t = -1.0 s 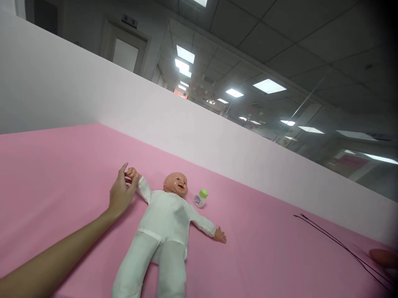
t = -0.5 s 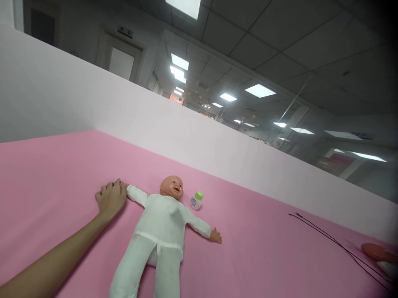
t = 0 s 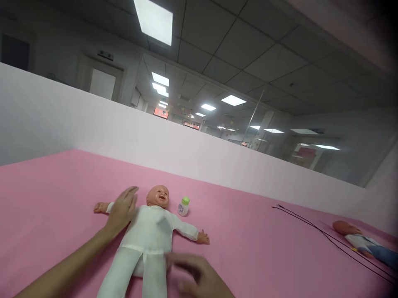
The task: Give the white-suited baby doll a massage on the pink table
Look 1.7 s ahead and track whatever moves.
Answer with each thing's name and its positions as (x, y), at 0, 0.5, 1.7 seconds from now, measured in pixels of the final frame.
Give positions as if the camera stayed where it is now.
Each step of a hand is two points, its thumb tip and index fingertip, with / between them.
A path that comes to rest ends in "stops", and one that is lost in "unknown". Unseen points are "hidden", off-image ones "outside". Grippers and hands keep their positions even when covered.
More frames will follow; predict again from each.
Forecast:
left hand: (135, 196)/(139, 188) (151, 207)/(150, 198) (149, 208)/(147, 203)

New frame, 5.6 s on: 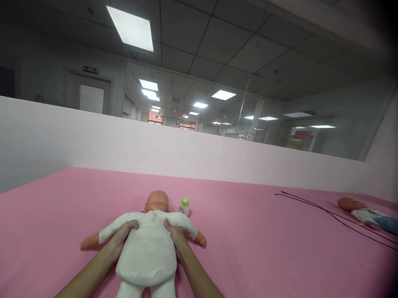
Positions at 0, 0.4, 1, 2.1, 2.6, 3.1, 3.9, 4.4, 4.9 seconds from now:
right hand: (166, 218)/(164, 209) (169, 217)/(162, 220) (160, 231)/(164, 217) (185, 205)/(182, 195) (168, 194)/(168, 185) (165, 200)/(162, 196) (158, 235)/(157, 241) unknown

